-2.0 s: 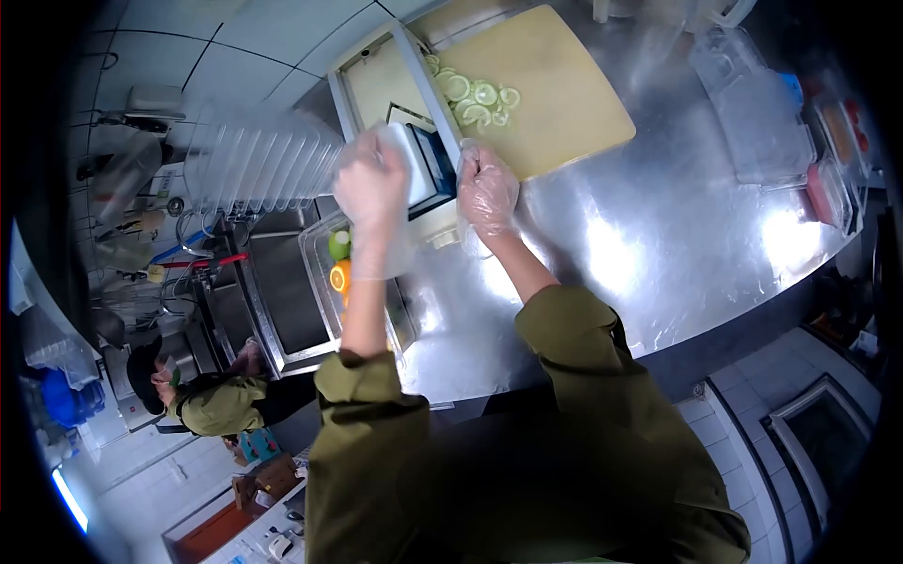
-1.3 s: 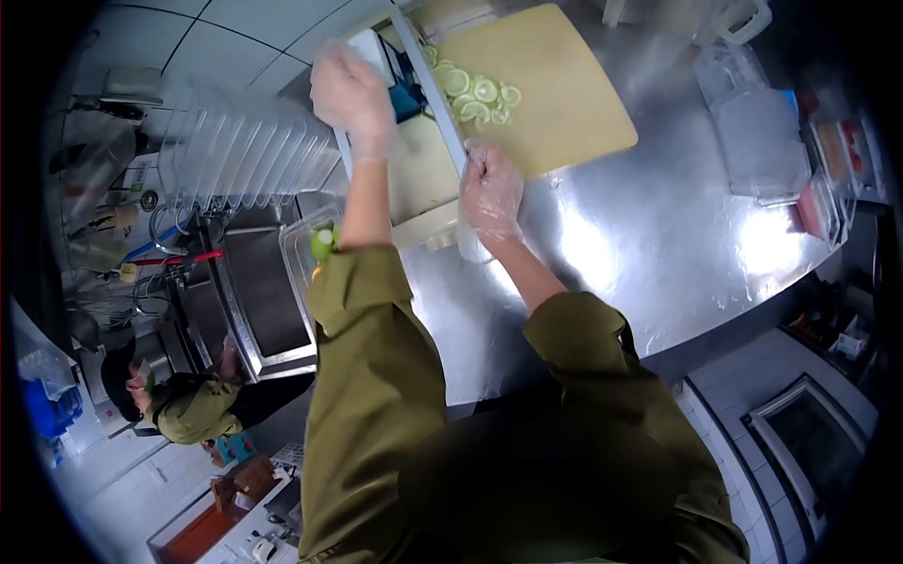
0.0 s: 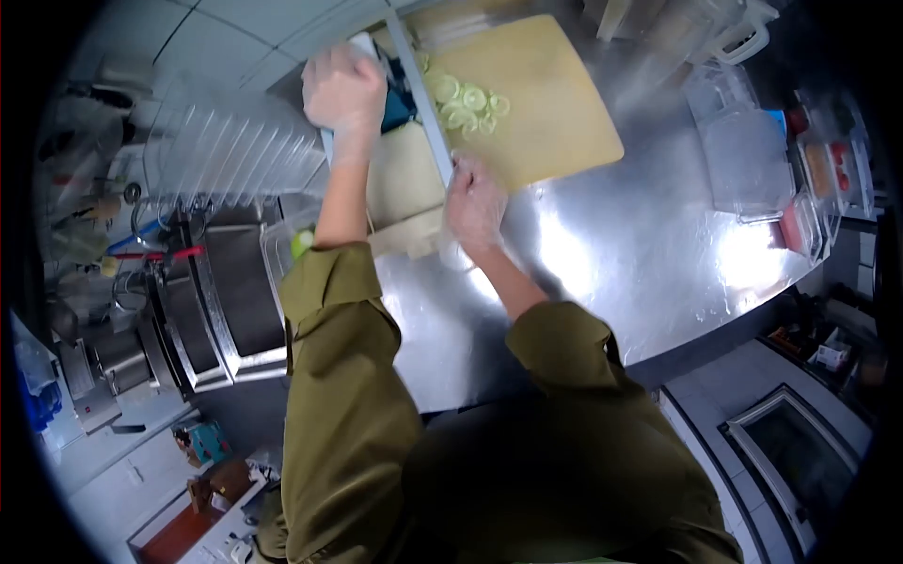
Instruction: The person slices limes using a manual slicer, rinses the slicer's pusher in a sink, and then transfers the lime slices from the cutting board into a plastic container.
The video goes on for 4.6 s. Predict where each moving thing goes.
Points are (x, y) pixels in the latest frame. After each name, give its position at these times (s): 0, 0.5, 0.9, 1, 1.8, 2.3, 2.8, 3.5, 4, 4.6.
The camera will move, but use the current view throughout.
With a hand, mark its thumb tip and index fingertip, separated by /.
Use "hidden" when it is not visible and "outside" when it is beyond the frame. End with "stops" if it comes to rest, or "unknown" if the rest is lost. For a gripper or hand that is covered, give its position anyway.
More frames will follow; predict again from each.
white and teal slicer pusher: (378, 85) (368, 62) (363, 52) (365, 61) (398, 161) (373, 77) (359, 56) (363, 85) (363, 53) (398, 171)
left hand: (356, 58)/(351, 55) (351, 46)/(344, 24) (344, 24)/(327, 18) (348, 34)/(327, 30) (370, 124)/(348, 112) (343, 52)/(343, 47) (349, 24)/(335, 27) (345, 52)/(331, 48) (343, 24)/(336, 30) (384, 154)/(370, 134)
right hand: (464, 166)/(460, 152) (451, 168)/(454, 160) (450, 164)/(458, 162) (450, 165)/(458, 164) (459, 164)/(462, 167) (458, 171)/(462, 173) (463, 172)/(464, 168) (467, 171)/(469, 168) (462, 169)/(462, 166) (456, 167)/(461, 173)

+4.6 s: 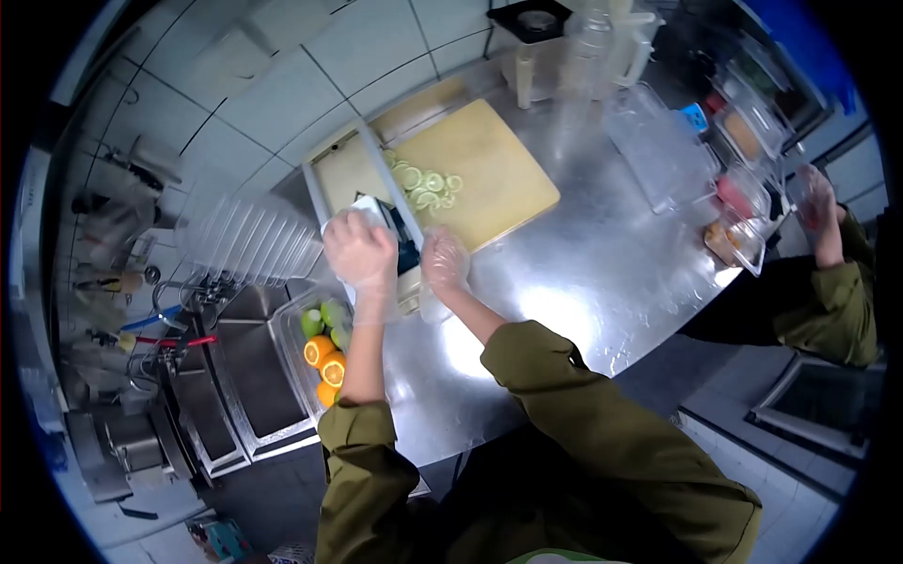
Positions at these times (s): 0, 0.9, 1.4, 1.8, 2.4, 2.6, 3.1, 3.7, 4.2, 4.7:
white and teal slicer pusher: (381, 235) (368, 202) (374, 216) (359, 187) (353, 172) (353, 172) (343, 155) (370, 217) (350, 167) (343, 148)
left hand: (370, 224)/(358, 212) (353, 182)/(344, 180) (355, 187)/(347, 181) (338, 161)/(334, 163) (335, 162)/(327, 148) (332, 160)/(325, 149) (328, 142)/(322, 140) (357, 203)/(344, 197) (334, 155)/(331, 143) (331, 143)/(326, 128)

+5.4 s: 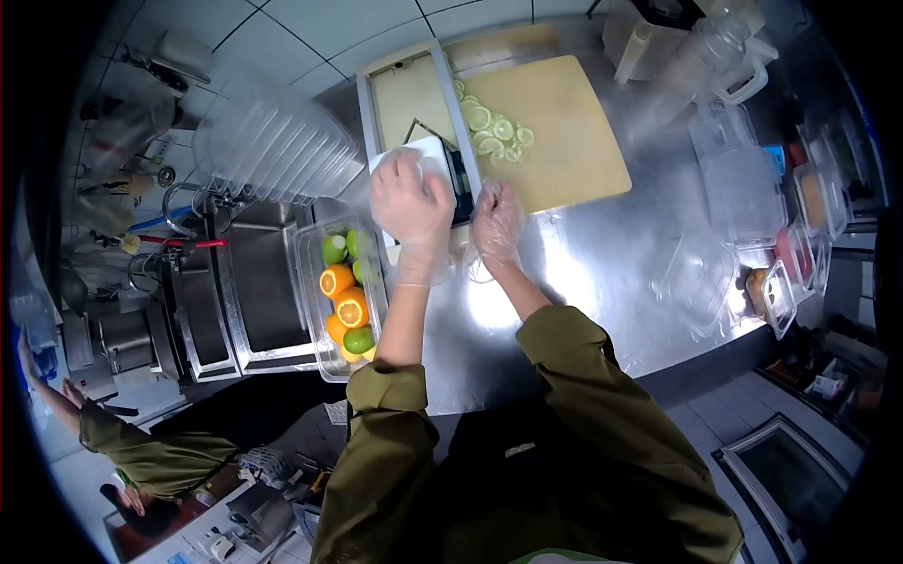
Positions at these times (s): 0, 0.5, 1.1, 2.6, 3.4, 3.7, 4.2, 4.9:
white and teal slicer pusher: (435, 179) (415, 94) (413, 74) (428, 175) (425, 140) (417, 98) (418, 91) (405, 99)
left hand: (427, 165)/(415, 150) (402, 70)/(395, 59) (401, 58)/(387, 46) (424, 159)/(414, 141) (418, 128)/(407, 113) (405, 80)/(396, 70) (404, 70)/(395, 60) (371, 202)/(371, 197)
right hand: (487, 193)/(489, 187) (480, 194)/(485, 188) (475, 193)/(483, 191) (480, 196)/(484, 190) (479, 193)/(483, 190) (471, 193)/(470, 182) (419, 229)/(412, 223) (477, 139)/(486, 146)

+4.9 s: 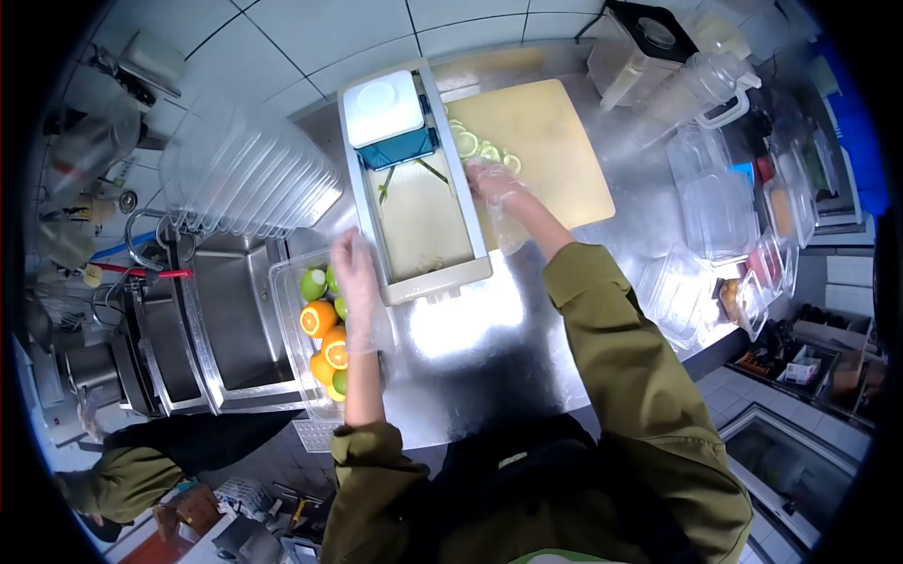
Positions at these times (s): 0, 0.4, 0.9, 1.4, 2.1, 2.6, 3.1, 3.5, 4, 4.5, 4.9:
white and teal slicer pusher: (389, 121) (391, 117) (509, 88) (524, 91) stops
beige manual slicer: (413, 190) (415, 191) (521, 161) (535, 152) (541, 160) stops
clear square plastic container: hidden hidden hidden (262, 186) (434, 282) (457, 328) stops
bunch of lime slices: (476, 149) (476, 149) (476, 149) (476, 149) (476, 149) (476, 149) (436, 148) (438, 158) (426, 234) (458, 313) (460, 317)
left hand: (358, 236)/(356, 230) (395, 244)/(385, 244) (501, 215)/(481, 212) (303, 174)/(268, 159) (400, 350)/(399, 348) (400, 229)/(388, 208) (438, 146)/(423, 132) (439, 150)/(427, 144) (434, 244)/(423, 234) (462, 337)/(455, 327) (445, 332)/(439, 327)
right hand: (465, 167)/(472, 173) (455, 194)/(467, 177) (562, 171)/(570, 160) (580, 163)/(592, 146) (531, 253)/(524, 232) (442, 159)/(470, 137) (438, 146)/(456, 132) (432, 163)/(435, 147) (443, 244)/(438, 227) (468, 343)/(466, 337) (481, 365)/(468, 352)

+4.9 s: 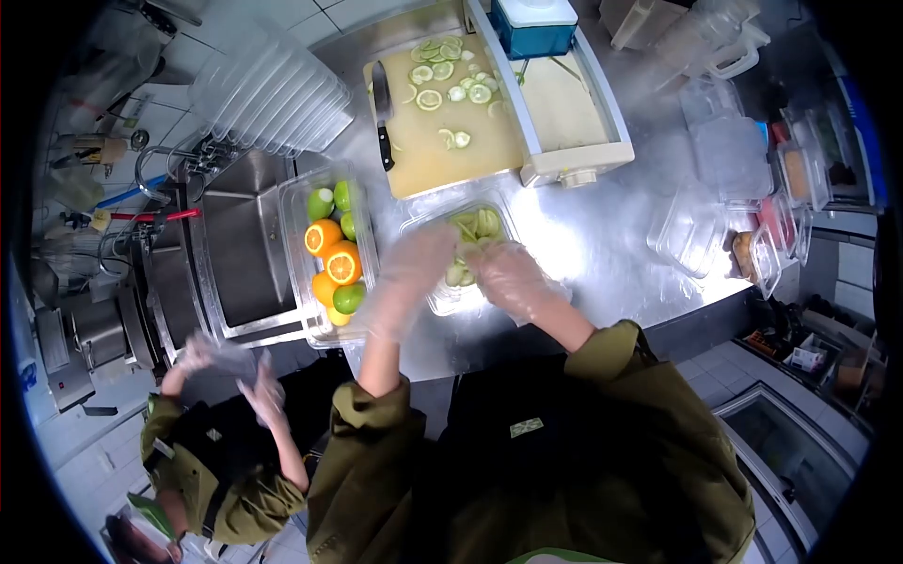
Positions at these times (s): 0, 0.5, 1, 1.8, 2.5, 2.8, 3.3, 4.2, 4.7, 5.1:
small teal plastic fragment: hidden hidden hidden hidden (519, 139) (659, 263) hidden hidden hidden (625, 284)
left hand: (450, 235)/(444, 234) (435, 31)/(426, 26) (465, 57)/(469, 60) (444, 97)/(445, 92) (493, 153)/(498, 148) (623, 262)/(624, 257) (743, 361)/(731, 342) (706, 289)/(693, 293) (684, 307)/(702, 295) (604, 298)/(605, 289)
right hand: (487, 277)/(473, 263) (489, 253)/(479, 226) (489, 228)/(484, 207) (500, 228)/(495, 196) (555, 204)/(545, 163) (665, 274)/(668, 239) (771, 337)/(777, 331) (824, 323)/(825, 317) (727, 327)/(726, 325) (644, 320)/(649, 312)

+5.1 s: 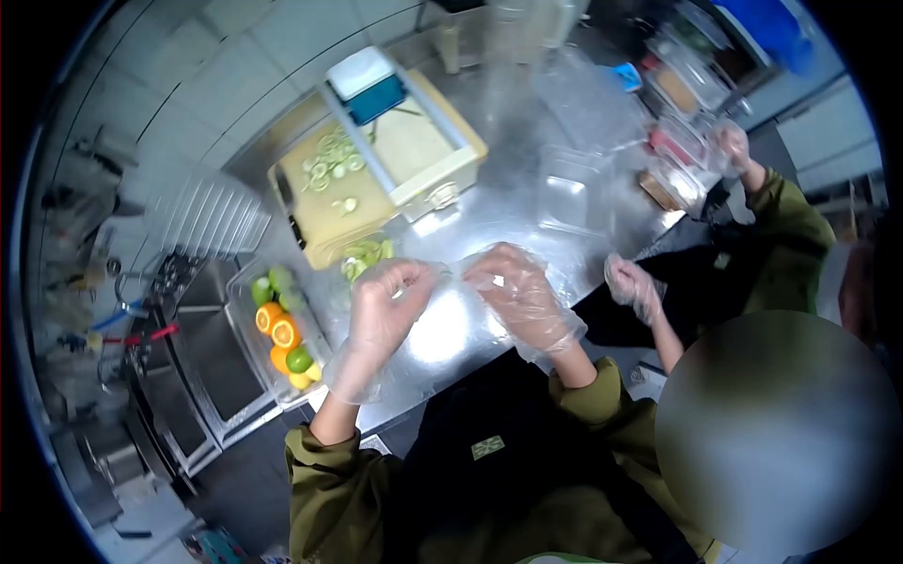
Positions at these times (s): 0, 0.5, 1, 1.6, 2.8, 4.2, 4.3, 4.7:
left hand: (426, 288)/(425, 281) (347, 290)/(353, 289) (352, 282)/(358, 281) (363, 281)/(375, 278) (323, 250)/(318, 249) (321, 213)/(325, 206) (323, 209)/(327, 200) (320, 204)/(326, 199)
right hand: (472, 293)/(467, 285) (426, 307)/(421, 304) (431, 308)/(427, 306) (443, 309)/(437, 309) (423, 274)/(424, 250) (423, 274)/(411, 242) stops

